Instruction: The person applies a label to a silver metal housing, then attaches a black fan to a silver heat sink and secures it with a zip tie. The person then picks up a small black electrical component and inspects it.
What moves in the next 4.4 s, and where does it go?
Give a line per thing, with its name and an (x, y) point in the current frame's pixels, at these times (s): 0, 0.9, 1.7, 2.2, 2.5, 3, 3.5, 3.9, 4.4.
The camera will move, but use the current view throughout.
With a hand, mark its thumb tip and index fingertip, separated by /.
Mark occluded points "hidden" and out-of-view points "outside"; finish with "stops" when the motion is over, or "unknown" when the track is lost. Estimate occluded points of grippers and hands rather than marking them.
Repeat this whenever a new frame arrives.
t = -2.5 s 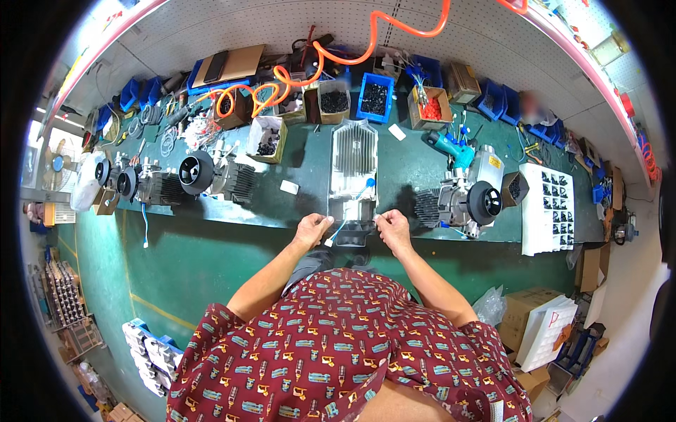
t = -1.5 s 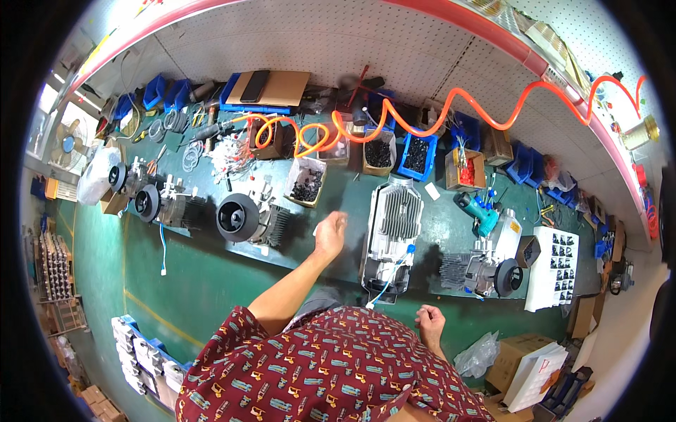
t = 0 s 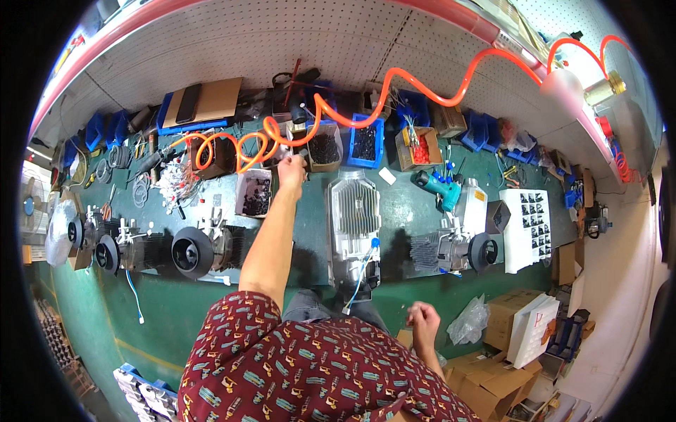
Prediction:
left hand: (298, 156)/(300, 161) (315, 258)/(313, 259) (318, 260)/(312, 265) (315, 259)/(310, 261) (301, 291)/(299, 295) (280, 312)/(277, 318) (296, 307)/(293, 310) (269, 311)/(271, 319) (188, 232)/(194, 234)
right hand: (415, 306)/(413, 306) (359, 249)/(352, 247) (388, 266)/(382, 266) (384, 265)/(378, 264) (389, 264)/(385, 272) (379, 269)/(376, 272) (392, 270)/(388, 272) (384, 256)/(380, 268) (326, 246)/(321, 254)

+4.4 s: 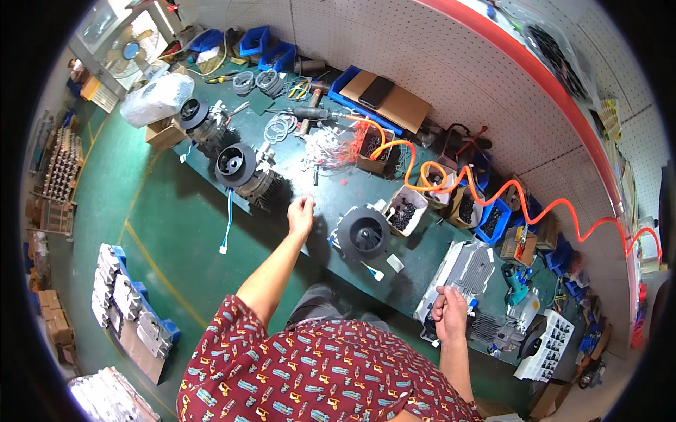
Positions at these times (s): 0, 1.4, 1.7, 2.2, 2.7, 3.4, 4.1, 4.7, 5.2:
thin sensor wire with red connector: hidden hidden (454, 283) (447, 265) (447, 280) (480, 319) (481, 312) (485, 302) (476, 298)
left hand: (311, 198)/(313, 203) (363, 185)/(360, 184) (366, 180)/(361, 181) (349, 178)/(348, 180) (421, 286)/(431, 282) (484, 315)/(480, 318) (483, 293)/(483, 297) (482, 299)/(479, 304) (470, 297)/(467, 300)
right hand: (449, 287)/(440, 291) (491, 260)/(474, 261) (479, 286)/(463, 288) (466, 266)/(451, 262) (467, 279)/(444, 274) (477, 323)/(468, 317) (493, 313)/(480, 311) (490, 295)/(485, 291) (481, 290)/(477, 291)

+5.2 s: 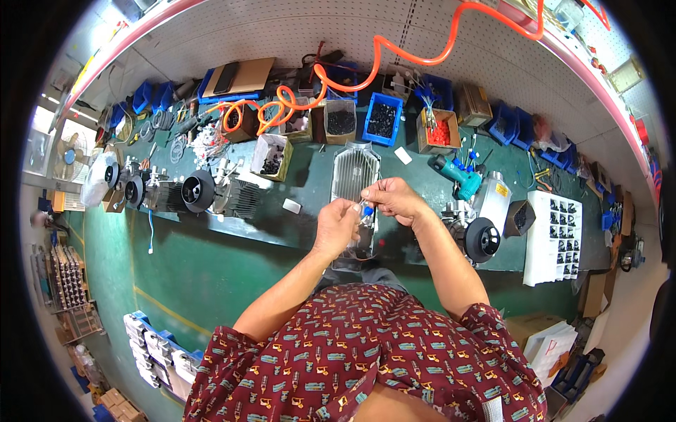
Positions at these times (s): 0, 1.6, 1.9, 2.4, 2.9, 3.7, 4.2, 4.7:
thin sensor wire with red connector: (368, 205) (365, 151) (378, 152) (368, 156) (375, 141) (373, 139) (371, 138) (364, 138)
left hand: (357, 207)/(359, 212) (354, 192)/(354, 176) stops
right hand: (364, 194)/(367, 197) (363, 163)/(371, 150) (386, 169)/(383, 162) (385, 149)/(380, 142) (380, 135)/(380, 133) (377, 134)/(380, 137) (375, 133)/(378, 136) (365, 135)/(369, 136)

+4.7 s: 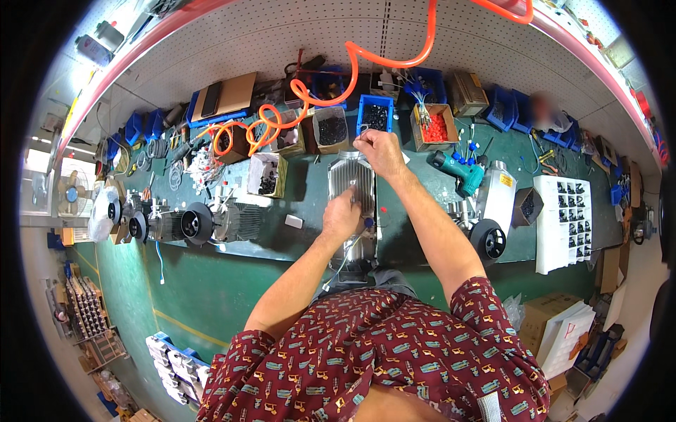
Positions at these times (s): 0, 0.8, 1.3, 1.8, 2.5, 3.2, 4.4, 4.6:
thin sensor wire with red connector: (356, 146) (354, 180) (354, 186) (354, 189) (364, 210) (365, 210) (381, 211) (379, 217)
left hand: (356, 204)/(351, 188) (359, 204)/(355, 188) (363, 211)/(353, 205) (361, 216)/(356, 211) (338, 222)/(353, 211) (342, 221)/(355, 212) (318, 248)/(323, 235) (318, 247)/(323, 237)
right hand: (357, 143)/(361, 143) (358, 179)/(355, 176) (359, 182)/(355, 178) (359, 180)/(354, 176) (365, 214)/(374, 198) (362, 214)/(375, 205) (372, 212)/(384, 193) (392, 208)/(394, 199)

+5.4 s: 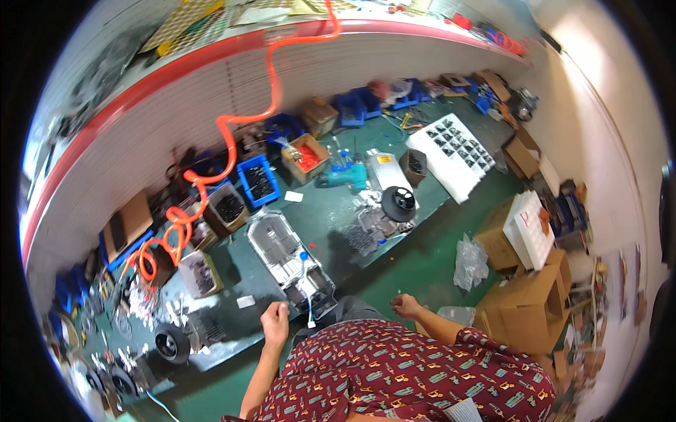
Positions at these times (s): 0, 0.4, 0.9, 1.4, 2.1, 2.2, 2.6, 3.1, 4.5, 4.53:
black control module with wires: hidden hidden (445, 159) (447, 154) (470, 153) (462, 180) (404, 265) (386, 299) (376, 312) (376, 312)
left hand: (283, 304)/(286, 306) (252, 281)/(256, 294) (330, 286)/(332, 298) (344, 283)/(347, 294) (386, 198)/(378, 191) (408, 209)/(406, 184) (383, 288)/(395, 268) (373, 320)/(379, 309) (361, 300)/(355, 308) (360, 300)/(353, 310)
right hand: (392, 308)/(391, 305) (413, 265)/(412, 264) (447, 172)/(443, 163) (449, 160)/(445, 155) (475, 163)/(475, 148) (471, 186)/(466, 165) (419, 239)/(402, 243) (384, 272)/(370, 283) (372, 304)/(361, 293) (371, 303)/(362, 291)

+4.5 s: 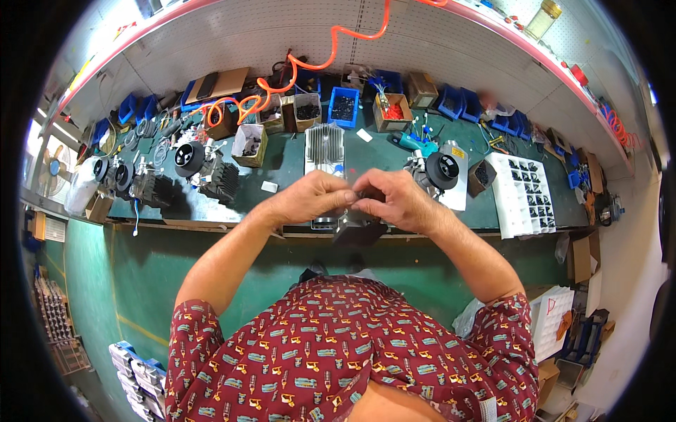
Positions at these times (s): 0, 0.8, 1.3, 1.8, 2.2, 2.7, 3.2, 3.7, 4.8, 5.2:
black control module with wires: (359, 223) (331, 214) (314, 233) (306, 241) (304, 242) (315, 212) (319, 211) (323, 222) (368, 193) (360, 198)
left hand: (353, 200)/(343, 212) (335, 235)/(341, 192) (319, 250)/(317, 219) (306, 258)/(301, 228) (306, 260)/(305, 227) (311, 228)/(314, 195) (315, 227)/(319, 193) (323, 238)/(323, 200) (326, 193)/(330, 186) (336, 196)/(334, 193)
right hand: (359, 205)/(360, 191) (351, 199)/(345, 202) (339, 222)/(331, 225) (330, 226)/(328, 217) (315, 214)/(310, 213) (326, 201)/(326, 205) (327, 202)/(326, 204) (330, 221)/(335, 220) (369, 179)/(367, 193) (362, 185)/(362, 199)

